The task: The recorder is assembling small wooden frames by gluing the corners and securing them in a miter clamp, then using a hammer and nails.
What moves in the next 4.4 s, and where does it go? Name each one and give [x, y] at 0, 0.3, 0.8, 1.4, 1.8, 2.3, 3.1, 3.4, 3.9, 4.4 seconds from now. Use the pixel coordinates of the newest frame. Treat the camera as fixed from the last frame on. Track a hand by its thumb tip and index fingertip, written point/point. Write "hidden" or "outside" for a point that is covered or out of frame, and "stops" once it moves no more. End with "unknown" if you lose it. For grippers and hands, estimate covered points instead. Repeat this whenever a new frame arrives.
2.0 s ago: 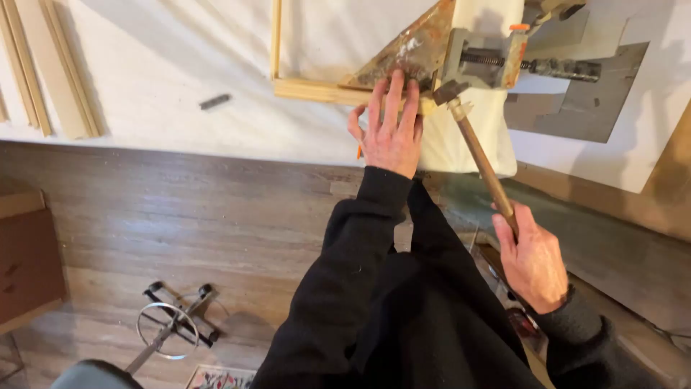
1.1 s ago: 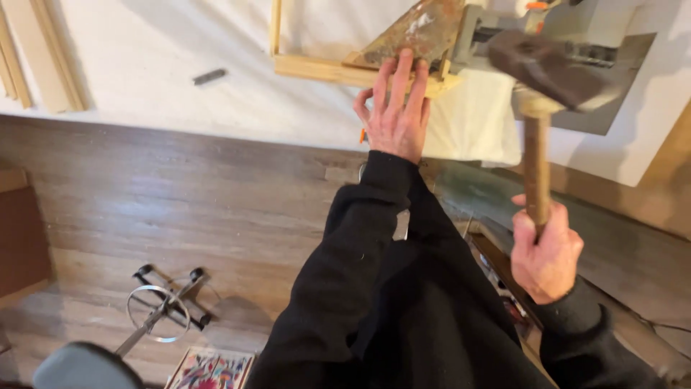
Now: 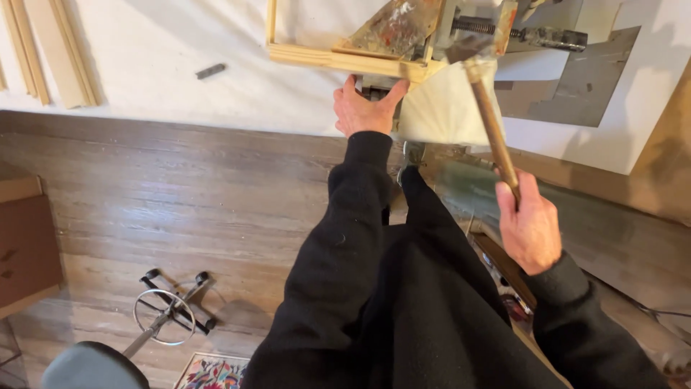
wooden-handled hammer: [489, 117] [504, 106] [467, 115] [485, 116] [468, 120] [497, 110] outside stops
gray metal miter clamp: [464, 27] [464, 27] [464, 27] [464, 27] [464, 27] [464, 27] [466, 36] [462, 49] [471, 37] [477, 24]
left hand: [407, 86]/[352, 79] [409, 86]/[360, 80] [411, 87]/[363, 81] [408, 87]/[359, 82] [408, 87]/[361, 83] [404, 87]/[359, 83] [394, 163]/[377, 179] [386, 179]/[379, 194] [410, 184]/[389, 174] [389, 187]/[392, 184]
right hand: [502, 186]/[505, 173] [505, 180]/[510, 166] [489, 177]/[495, 170] [495, 177]/[501, 168] [485, 177]/[494, 170] [510, 179]/[512, 169] outside [544, 64]/[550, 77] [591, 58]/[581, 73] [591, 36]/[569, 43]

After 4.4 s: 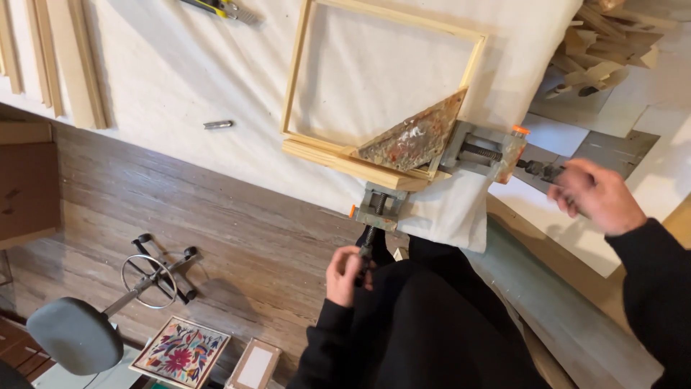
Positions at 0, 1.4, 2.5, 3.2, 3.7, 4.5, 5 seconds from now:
rectangular wooden frame: [380, 84] [371, 93] [318, 90] [128, 230] [82, 264] outside outside
paint-stained triangular board: [419, 137] [413, 134] hidden [361, 57] stops
gray metal miter clamp: [462, 152] [460, 153] [431, 126] stops
left hand: [360, 259]/[366, 252] [405, 175]/[361, 106] [189, 132]/[164, 80] outside outside unknown
right hand: [568, 183]/[553, 174] [563, 177]/[585, 154] [438, 55]/[439, 79] outside unknown

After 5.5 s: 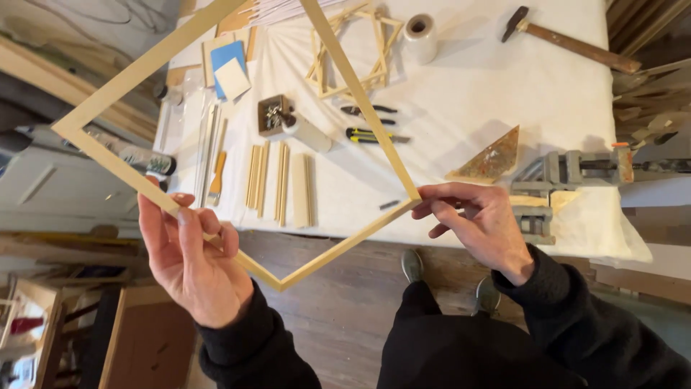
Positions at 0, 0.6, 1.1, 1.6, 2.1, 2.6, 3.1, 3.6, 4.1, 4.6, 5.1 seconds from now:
rectangular wooden frame: [246, 130] [335, 26] [376, 61] stops
yellow and black utility knife: [371, 136] [371, 136] [371, 136] [371, 136] [371, 136] [371, 136] [371, 136] [401, 150] [495, 231] [656, 274] [667, 261]
left hand: [182, 211]/[146, 180] [297, 39]/[287, 19] [326, 55]/[314, 41] [342, 147]/[364, 153] [396, 256]/[451, 199] [583, 361]/[600, 293] [623, 335]/[622, 295] [397, 159]/[406, 147] [490, 237]/[485, 231] [643, 284]/[618, 261] [575, 247]/[587, 223]
right hand: [436, 204]/[422, 191] [389, 76]/[384, 70] [390, 88]/[396, 85] [351, 160]/[358, 148] [442, 267]/[450, 228] outside/[583, 366] [651, 382]/[629, 339] outside [585, 277]/[593, 260] [631, 286]/[630, 254] [626, 250]/[636, 238]

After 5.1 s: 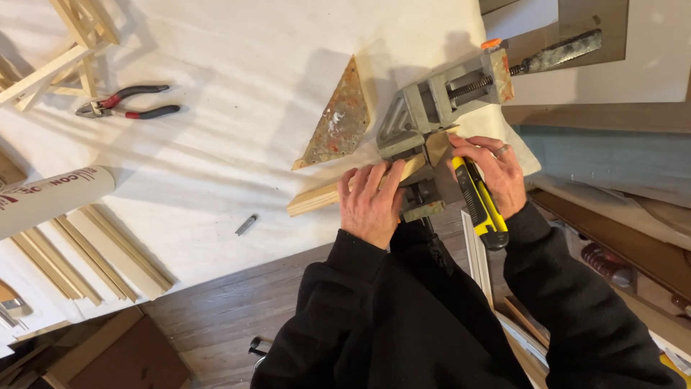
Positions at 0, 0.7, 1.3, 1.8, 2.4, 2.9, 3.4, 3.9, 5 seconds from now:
yellow and black utility knife: [478, 200] [479, 209] [490, 193] [532, 180] [326, 277] [172, 221] [152, 171] stops
short wooden molding strip: [48, 262] [48, 262] [48, 262] [48, 262] [48, 262] [48, 262] [48, 262] [48, 262] [27, 271]
long wooden molding strip: hidden hidden hidden hidden [81, 276] [81, 276] [65, 264] [82, 235] [113, 244]
left hand: [401, 189]/[400, 160] [400, 188]/[399, 162] [403, 190]/[402, 164] [433, 227]/[414, 192] [184, 353]/[192, 352] [168, 375]/[163, 371] [97, 273]/[94, 267] [100, 245]/[95, 244] [57, 277]/[60, 277]
right hand: [452, 166]/[455, 153] [454, 182]/[438, 172] [462, 162]/[463, 150] [479, 194]/[474, 187] [300, 300]/[292, 282] [181, 234]/[161, 212] [170, 215]/[130, 198] [185, 263]/[179, 252] [184, 291]/[187, 278]

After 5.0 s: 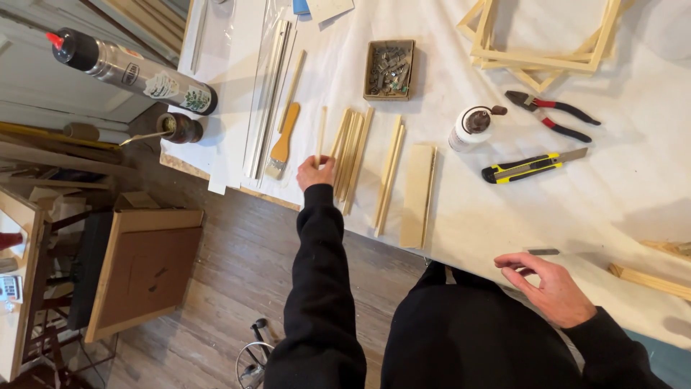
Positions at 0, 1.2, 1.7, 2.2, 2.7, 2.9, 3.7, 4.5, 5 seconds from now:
short wooden molding strip: [321, 138] [416, 244] [508, 308] [508, 321] [478, 348] [463, 349] [365, 368] [409, 344] [378, 302]
long wooden molding strip: [388, 173] [576, 270] [478, 273] [467, 286] [428, 298] [424, 302] [380, 315] [406, 315] [396, 293]
left hand: [332, 159]/[328, 160] [406, 275]/[410, 245] [469, 327]/[482, 292] [497, 338]/[487, 296] [481, 341]/[527, 327] [468, 338]/[509, 324] [388, 355]/[384, 332] [416, 348]/[411, 323] [388, 315]/[379, 278]
right hand: [507, 273]/[500, 262] [642, 340]/[640, 330] [564, 313]/[574, 286] [545, 318]/[565, 287] [543, 328]/[582, 325] [540, 345]/[564, 352] outside [446, 337]/[452, 293] [409, 197]/[439, 166]

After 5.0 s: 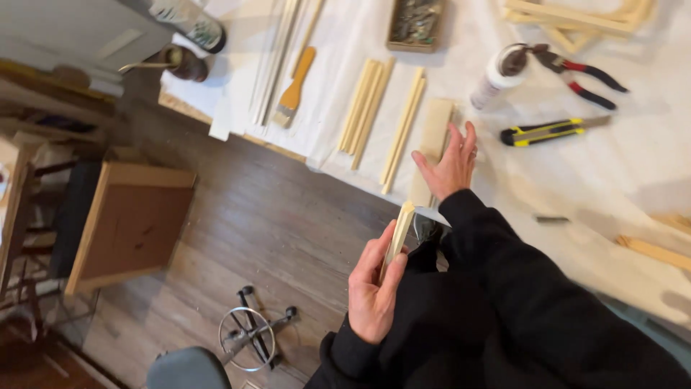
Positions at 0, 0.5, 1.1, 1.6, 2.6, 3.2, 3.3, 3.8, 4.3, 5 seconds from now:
short wooden molding strip: [395, 243] [347, 245] [377, 276] [367, 281] [323, 281] [315, 317] [312, 316] [322, 298] stops
long wooden molding strip: [397, 254] [361, 273] [342, 301] [334, 324] [297, 282] [289, 309] [280, 311] [281, 341] [286, 326] [309, 298]
beige sanding block: [432, 149] [439, 216] [429, 253] [429, 253] [522, 154] [441, 231] [447, 213] [402, 247] [445, 194] [398, 268]
left hand: [403, 259]/[394, 223] [357, 263]/[357, 230] [367, 297]/[368, 266] [355, 309]/[354, 279] [318, 284]/[324, 258] [307, 307]/[325, 275] [307, 316]/[319, 287] [304, 320]/[306, 301] [309, 312]/[314, 292] [313, 292]/[337, 265]
right hand: [417, 157]/[450, 124] [433, 232]/[460, 182] [409, 299]/[446, 254] [408, 298]/[438, 255] [532, 205]/[558, 152] [437, 270]/[420, 256] [446, 258]/[428, 235] [394, 286]/[345, 264] [434, 231]/[409, 201] [377, 290]/[340, 287]

